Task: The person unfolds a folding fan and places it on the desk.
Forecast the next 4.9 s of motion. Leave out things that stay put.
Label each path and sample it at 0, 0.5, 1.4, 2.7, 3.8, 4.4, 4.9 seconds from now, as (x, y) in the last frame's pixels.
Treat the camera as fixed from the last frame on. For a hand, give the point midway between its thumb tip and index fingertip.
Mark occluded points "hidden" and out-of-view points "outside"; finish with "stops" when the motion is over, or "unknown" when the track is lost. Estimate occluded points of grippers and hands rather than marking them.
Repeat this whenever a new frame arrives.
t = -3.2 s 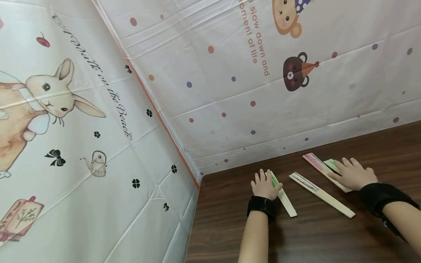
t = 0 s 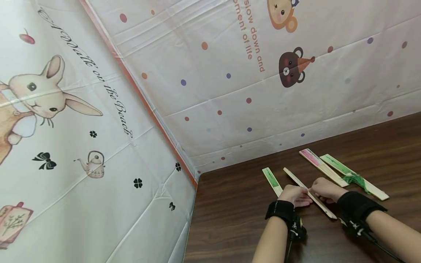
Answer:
gray folding fan with red blossoms: (309, 193) (305, 189) (294, 179) (294, 176) stops
left hand: (313, 193) (310, 190) (302, 186) (296, 189) (289, 190) (285, 191) (283, 191)
right hand: (317, 195) (314, 194) (306, 187) (308, 184) (312, 186) (315, 187) (316, 188)

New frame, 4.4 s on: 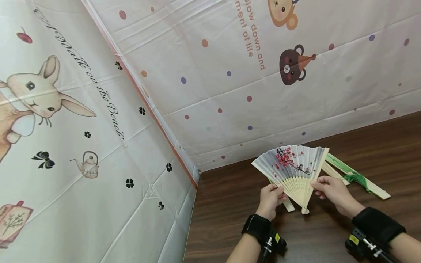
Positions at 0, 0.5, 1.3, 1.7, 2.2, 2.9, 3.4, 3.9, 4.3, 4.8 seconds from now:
left hand: (285, 190) (283, 190) (283, 191) (282, 191) (282, 190) (281, 190) (281, 190) (281, 190) (279, 190) (274, 191)
right hand: (315, 186) (317, 187) (319, 188) (320, 188) (322, 187) (324, 185) (325, 184) (326, 183) (326, 182) (319, 184)

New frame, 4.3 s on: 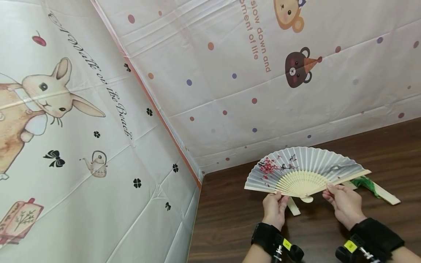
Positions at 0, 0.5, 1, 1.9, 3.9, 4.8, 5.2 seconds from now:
gray folding fan with red blossoms: (304, 171) (297, 172) (280, 176) (260, 190) (249, 226) (246, 222) (246, 222)
left hand: (284, 193) (279, 194) (264, 198) (250, 212) unknown
right hand: (332, 186) (325, 187) (307, 189) (287, 201) (277, 215) (294, 196) (297, 195)

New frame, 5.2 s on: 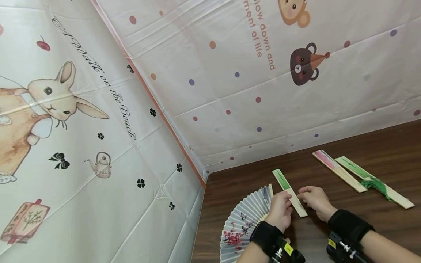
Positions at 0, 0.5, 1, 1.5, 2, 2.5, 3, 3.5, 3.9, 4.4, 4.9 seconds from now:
green folding fan: (289, 193) (290, 193) (293, 194) (297, 194) (296, 192) (294, 189) (293, 186) stops

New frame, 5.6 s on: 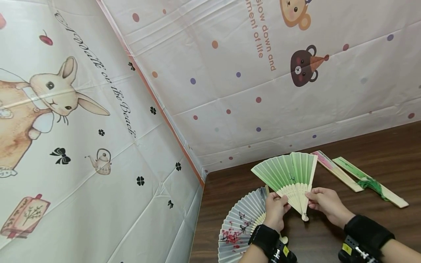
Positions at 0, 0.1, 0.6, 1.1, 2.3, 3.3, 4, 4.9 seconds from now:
green folding fan: (291, 182) (291, 182) (292, 181) (291, 180) (293, 177) (295, 175) (297, 175) (299, 175)
right hand: (309, 198) (310, 198) (311, 197) (312, 196) (314, 193) (318, 190) (320, 188) (322, 188)

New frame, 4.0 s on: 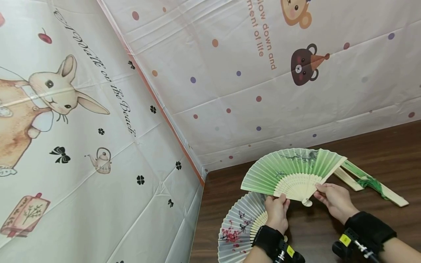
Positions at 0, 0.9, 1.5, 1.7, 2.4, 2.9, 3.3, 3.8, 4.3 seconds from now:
left hand: (286, 194) (286, 194) (287, 195) (288, 195) (287, 194) (282, 190) stops
right hand: (320, 188) (322, 187) (325, 187) (326, 187) (325, 187) (318, 181) (313, 177) (311, 178) (314, 182)

